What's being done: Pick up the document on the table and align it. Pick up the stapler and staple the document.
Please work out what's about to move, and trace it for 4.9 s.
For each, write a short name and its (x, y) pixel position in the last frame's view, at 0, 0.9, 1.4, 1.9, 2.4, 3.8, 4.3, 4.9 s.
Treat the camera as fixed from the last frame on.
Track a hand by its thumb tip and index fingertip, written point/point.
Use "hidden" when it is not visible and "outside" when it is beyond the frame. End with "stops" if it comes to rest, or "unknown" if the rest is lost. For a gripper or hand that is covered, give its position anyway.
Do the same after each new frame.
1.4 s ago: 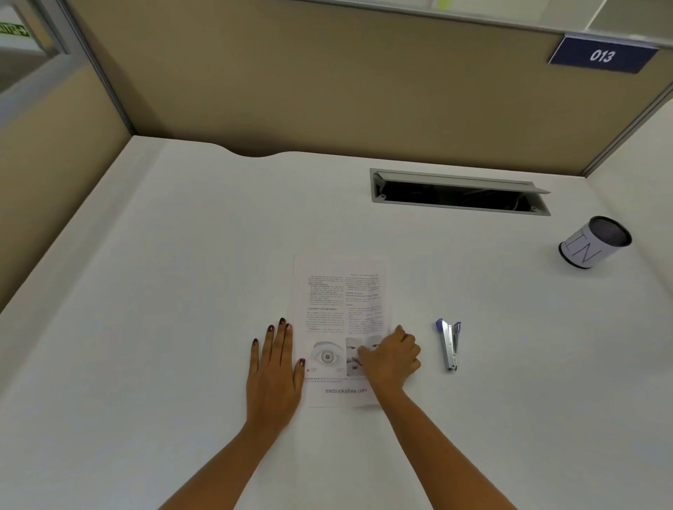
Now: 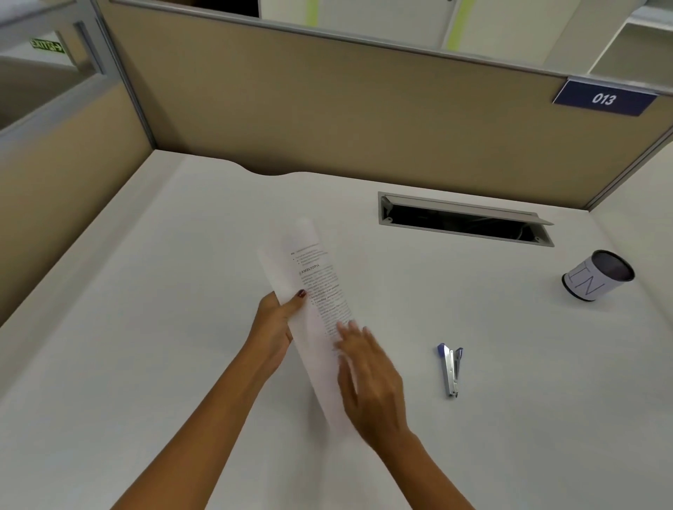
printed paper document: (318, 321) (343, 336) (341, 351) (339, 353) (338, 353) (346, 377) (349, 382) (352, 364)
silver and blue stapler: (451, 369) (451, 369) (451, 369) (450, 361) (447, 335) (396, 325) (421, 320) (436, 326)
left hand: (306, 294)/(310, 280) (287, 274)/(261, 254) (328, 276)/(325, 278) (323, 289)/(319, 285) (320, 288)/(319, 288) (343, 294)/(346, 300) (360, 283)/(364, 296) (364, 270)/(367, 289)
right hand: (342, 356)/(339, 339) (392, 294)/(384, 294) (384, 299)/(377, 301) (439, 365)/(466, 373) (440, 332)/(433, 335) (381, 313)/(399, 306) (394, 311)/(431, 296) (417, 312)/(448, 301)

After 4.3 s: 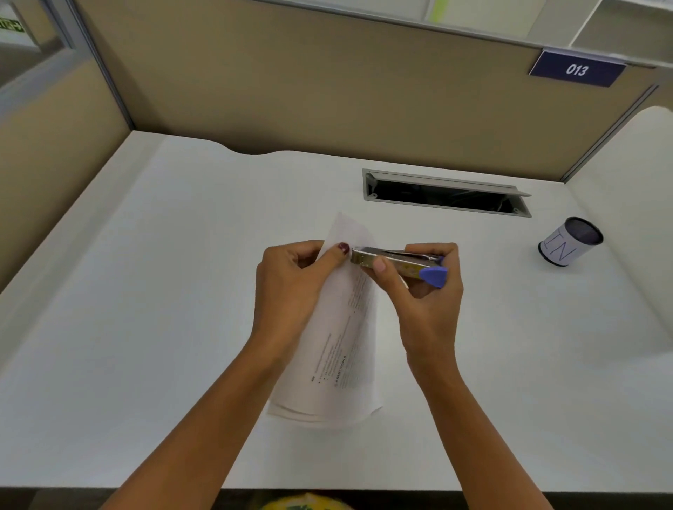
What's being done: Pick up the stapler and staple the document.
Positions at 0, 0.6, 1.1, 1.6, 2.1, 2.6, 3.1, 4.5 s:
printed paper document: (336, 331) (340, 315) (342, 312) (337, 314) (332, 309) (327, 308) (329, 306) (326, 321)
silver and blue stapler: (400, 265) (414, 269) (412, 264) (384, 271) (381, 255) (379, 254) (376, 256) (386, 255)
left hand: (344, 239)/(348, 253) (347, 225)/(351, 245) (359, 233)/(360, 249) (343, 235)/(348, 248) (340, 227)/(343, 230) (335, 222)/(340, 231) (338, 222)/(339, 228) (345, 220)/(335, 249)
right hand: (376, 262)/(410, 248) (397, 261)/(425, 252) (394, 255)/(398, 240) (369, 274)/(380, 248) (378, 251)/(369, 233) (361, 248)/(363, 228) stops

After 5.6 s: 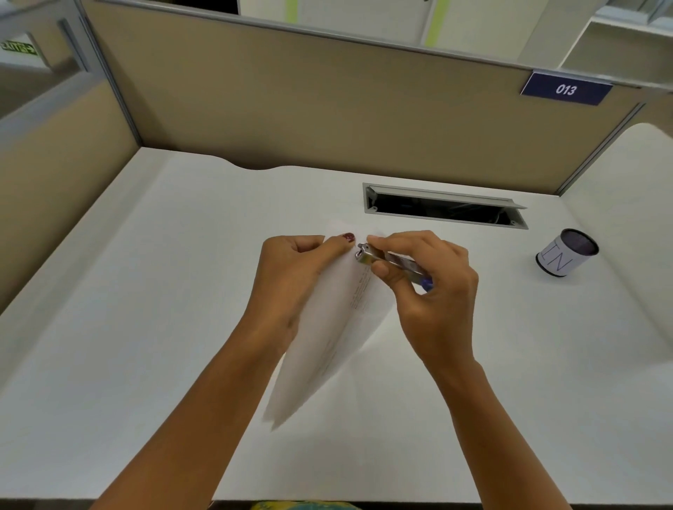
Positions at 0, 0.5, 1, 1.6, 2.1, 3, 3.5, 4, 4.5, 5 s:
printed paper document: (331, 321) (332, 332) (353, 327) (347, 342) (359, 357) (355, 332) (350, 332) (350, 320) (364, 327) (362, 324)
silver and blue stapler: (394, 266) (385, 267) (420, 265) (409, 277) (406, 282) (403, 262) (393, 257) (393, 268) (396, 253) (400, 267)
left hand: (351, 229)/(352, 248) (362, 230)/(357, 255) (365, 228)/(365, 253) (371, 230)/(366, 259) (363, 235)/(366, 256) (362, 227)/(367, 240) (351, 228)/(355, 234) (349, 225)/(358, 240) (362, 222)/(367, 228) (356, 239)/(352, 232)
right hand: (372, 260)/(375, 238) (385, 256)/(379, 252) (399, 253)/(399, 237) (402, 254)/(393, 249) (395, 250)/(387, 250) (397, 236)/(391, 236) (379, 239)/(379, 237) (393, 238)/(378, 243) (398, 241)/(395, 237) (385, 251)/(385, 240)

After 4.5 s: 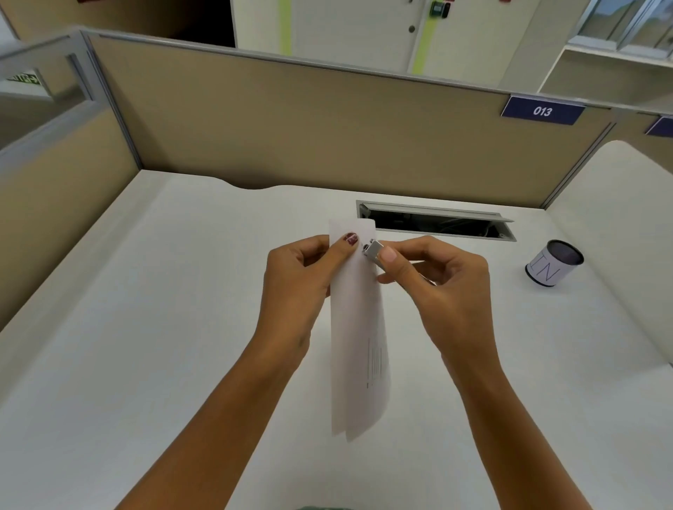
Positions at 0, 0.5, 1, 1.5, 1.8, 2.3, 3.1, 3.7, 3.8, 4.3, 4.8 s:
printed paper document: (357, 331) (355, 327) (358, 334) (366, 339) (365, 335) (369, 332) (371, 334) (361, 328) (356, 329) (356, 335) (360, 338)
silver and blue stapler: (385, 261) (389, 274) (386, 284) (394, 282) (392, 281) (398, 280) (378, 263) (410, 291) (412, 294) (418, 280) (415, 269)
left hand: (353, 233)/(358, 239) (348, 248)/(344, 242) (344, 247)/(347, 245) (354, 241)/(358, 240) (356, 240)/(360, 241) (361, 240)/(362, 238) (359, 242)/(363, 239) (366, 238)/(369, 244) (367, 238)/(370, 245) (352, 237)/(356, 243) (367, 243)/(358, 235)
right hand: (386, 249)/(384, 246) (375, 259)/(375, 249) (389, 259)/(372, 255) (391, 255)/(382, 251) (390, 254)/(382, 248) (395, 251)/(386, 249) (380, 252)/(379, 247) (413, 255)/(383, 263) (409, 255)/(380, 262) (406, 263)/(399, 254) (394, 266)/(401, 238)

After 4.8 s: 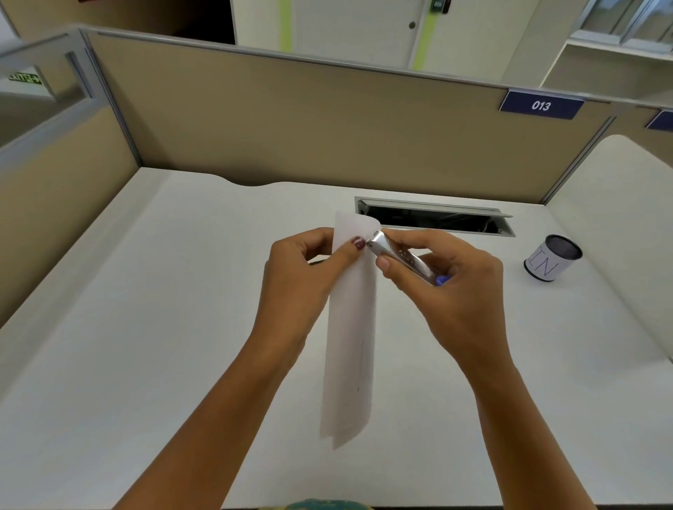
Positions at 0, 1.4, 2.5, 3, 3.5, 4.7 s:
printed paper document: (351, 328) (342, 310) (341, 291) (347, 291) (366, 290) (350, 302)
silver and blue stapler: (405, 259) (429, 258) (413, 243) (398, 249) (374, 274) (378, 278)
left hand: (357, 234)/(349, 227) (351, 240)/(349, 237) (351, 234)/(352, 232) (341, 231)/(339, 226) (335, 218)/(351, 250) (342, 251)/(341, 248)
right hand: (384, 256)/(391, 229) (423, 231)/(421, 212) (390, 237)/(405, 210) (374, 246)/(381, 229) (363, 264)/(376, 251) (360, 276)/(369, 256)

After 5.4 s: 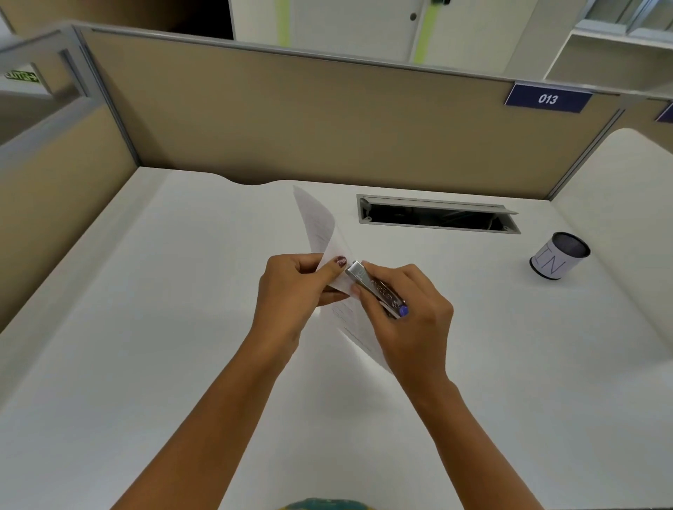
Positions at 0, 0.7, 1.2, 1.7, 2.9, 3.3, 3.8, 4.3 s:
printed paper document: (339, 284) (342, 294) (340, 309) (334, 324) (333, 334) stops
silver and blue stapler: (377, 289) (377, 289) (373, 288) (369, 300) (373, 310) (373, 301) (370, 295) (376, 306)
left hand: (345, 258)/(345, 254) (347, 264)/(350, 266) (341, 265)/(345, 269) (343, 266)/(343, 270) (346, 268)/(341, 276) (341, 268)/(338, 271) (340, 266)/(337, 269) (338, 264)/(334, 263)
right hand: (357, 292)/(371, 267) (358, 286)/(367, 268) (356, 287)/(363, 269) (363, 283)/(361, 273) (365, 287)/(351, 296) (355, 297)/(366, 281) (354, 289)/(360, 277) (370, 283)/(356, 289)

